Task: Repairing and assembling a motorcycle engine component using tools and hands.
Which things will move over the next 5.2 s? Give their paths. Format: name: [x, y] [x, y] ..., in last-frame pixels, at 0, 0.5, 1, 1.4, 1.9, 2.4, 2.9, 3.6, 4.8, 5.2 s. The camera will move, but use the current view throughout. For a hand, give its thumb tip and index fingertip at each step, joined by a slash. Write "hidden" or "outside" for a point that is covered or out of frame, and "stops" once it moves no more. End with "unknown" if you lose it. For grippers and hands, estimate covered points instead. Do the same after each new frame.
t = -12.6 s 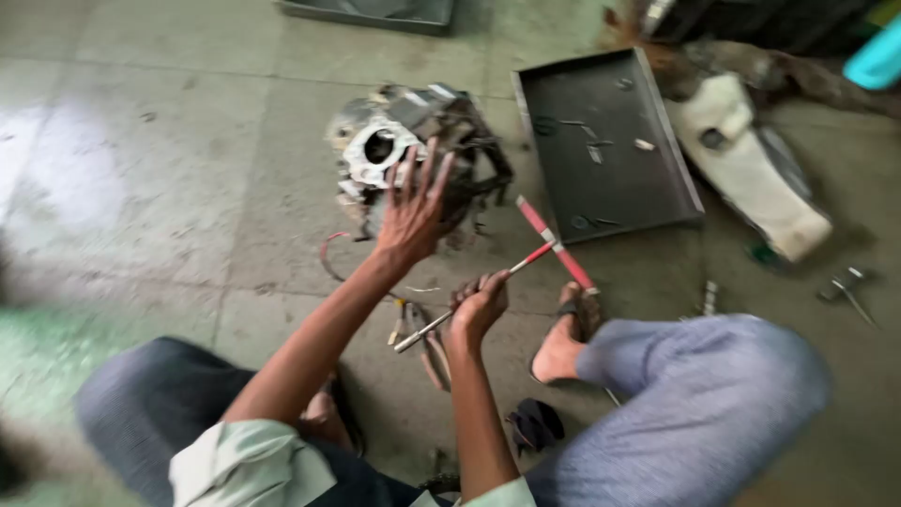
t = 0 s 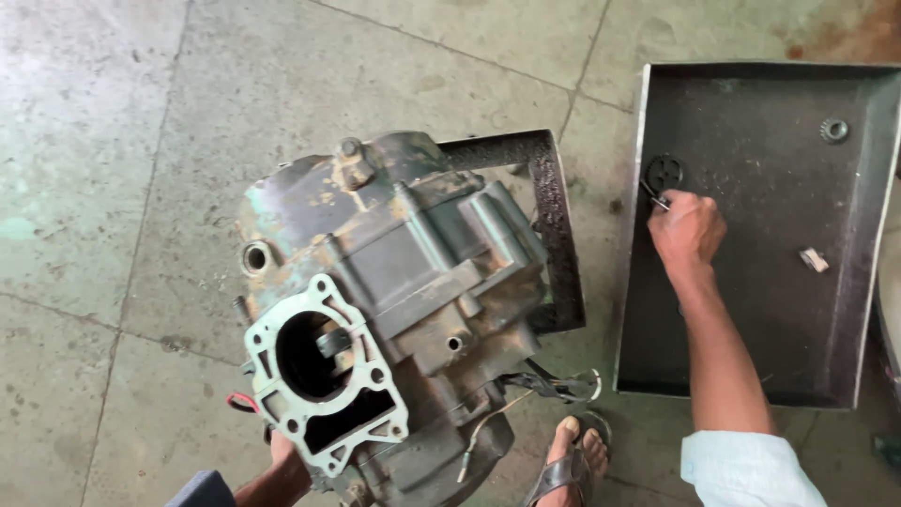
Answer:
bunch of steel bolts: [659, 201] [677, 301] [555, 393] [518, 394] [512, 403] [514, 407] [512, 421] outside stops
right hand: [662, 199]/[663, 196] [656, 291]/[664, 283] [548, 370]/[559, 366] [524, 373]/[532, 363] [522, 379]/[528, 367] [523, 378]/[528, 364] [535, 377]/[537, 368] outside [358, 472]/[366, 456] [368, 452]/[372, 447]

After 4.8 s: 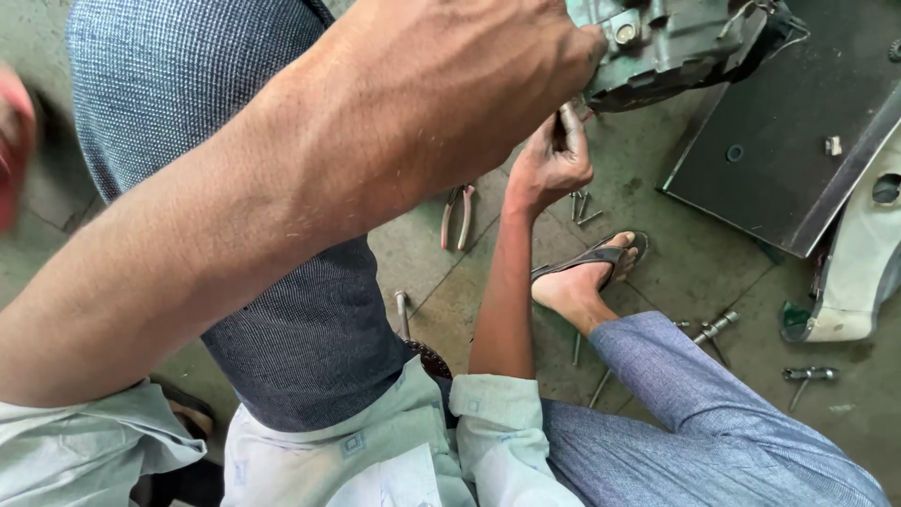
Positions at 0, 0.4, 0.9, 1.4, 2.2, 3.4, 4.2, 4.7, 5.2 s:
long steel bolt: hidden hidden hidden hidden hidden [597, 75] [691, 21] [688, 18] [681, 17]
left hand: [500, 65]/[507, 68] [520, 82]/[500, 97] [526, 83]/[515, 78] [527, 59]/[507, 78] [540, 103]/[542, 71] [548, 119]/[583, 63] [531, 137]/[556, 82] [531, 139]/[547, 90] [520, 139]/[556, 91]
right hand: [552, 107]/[563, 99] [563, 99]/[563, 100] [559, 149]/[568, 146] [543, 253]/[548, 247] [516, 268]/[540, 255] [596, 93]/[596, 88] [685, 44]/[689, 45] [683, 36]/[696, 28] [662, 28]/[684, 45]

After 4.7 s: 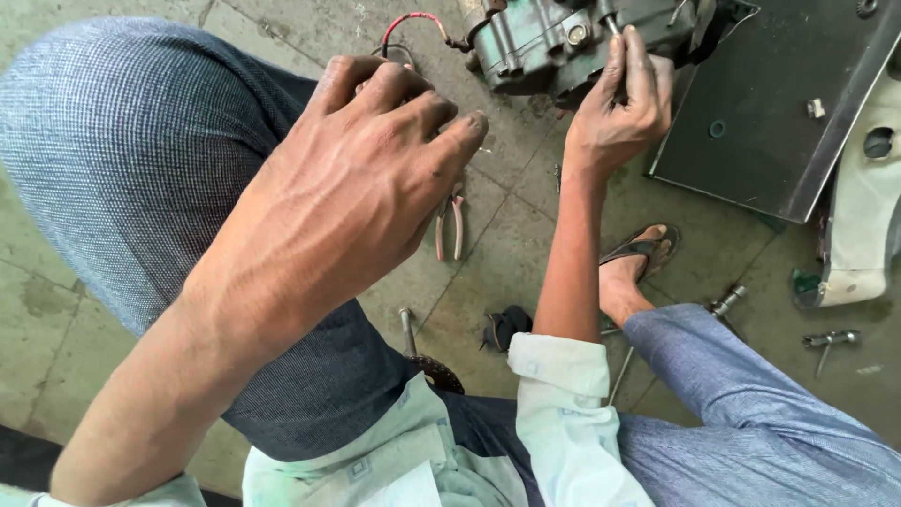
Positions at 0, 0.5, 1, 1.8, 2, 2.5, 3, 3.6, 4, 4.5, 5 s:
steel flange bolt: hidden hidden [657, 98] [538, 96] [504, 105] [494, 110] [486, 102] [481, 118] [504, 105] [509, 126] [500, 166]
left hand: [451, 178]/[455, 131] [438, 181]/[466, 129] [423, 208]/[458, 145] [431, 189]/[464, 133] [431, 191]/[448, 144] [427, 201]/[447, 152] [430, 195]/[450, 151] [433, 197]/[457, 151] [430, 186]/[447, 146] [482, 213]/[495, 147] [506, 212]/[506, 185]
right hand: [619, 40]/[631, 30] [599, 33]/[623, 48] [653, 98]/[685, 68] [567, 99]/[580, 116] [528, 102]/[540, 115] [523, 103]/[530, 117] [510, 101]/[520, 113] [541, 121]/[526, 122] [516, 112]/[515, 108] [491, 171]/[492, 167] [571, 194]/[577, 188]

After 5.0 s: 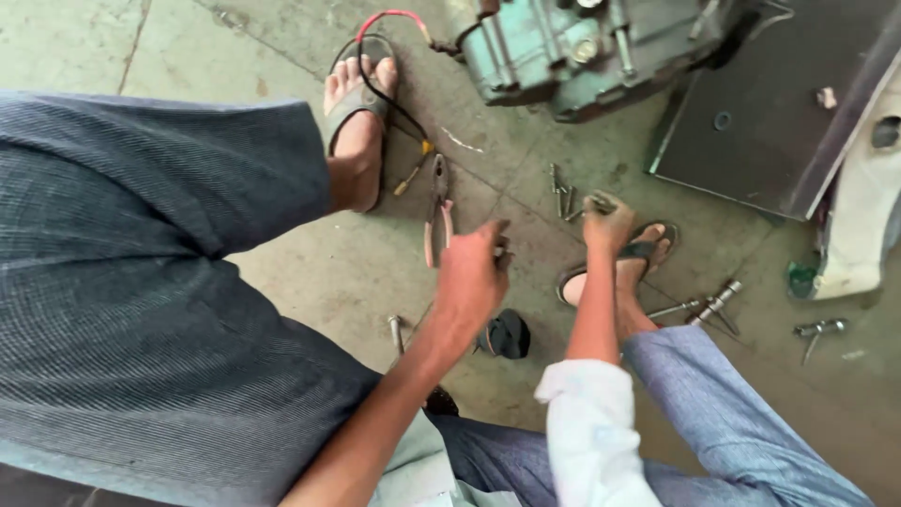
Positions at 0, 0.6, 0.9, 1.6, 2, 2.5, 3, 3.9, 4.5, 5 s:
steel flange bolt: [500, 251] [519, 277] [620, 345] [550, 308] [462, 273] [435, 281] [438, 292] [888, 183] [875, 53] [848, 51]
steel flange bolt: [597, 206] [564, 216] [588, 317] [567, 168] [536, 103] [538, 104] [523, 105] [542, 120] stops
left hand: [507, 254]/[507, 222] [521, 254]/[513, 225] [575, 287]/[577, 261] [509, 223]/[504, 198] [475, 216]/[468, 189] [472, 215]/[466, 191] [477, 217]/[471, 193] [527, 241]/[492, 177] [508, 229]/[494, 177] [504, 228]/[490, 177]
right hand: [576, 199]/[584, 192] [568, 219]/[574, 204] [584, 322]/[596, 287] [569, 168]/[585, 155] [550, 120]/[562, 109] [545, 120]/[558, 111] [526, 109]/[537, 108] [725, 132]/[757, 136] [744, 45]/[752, 51] [748, 40]/[749, 56]

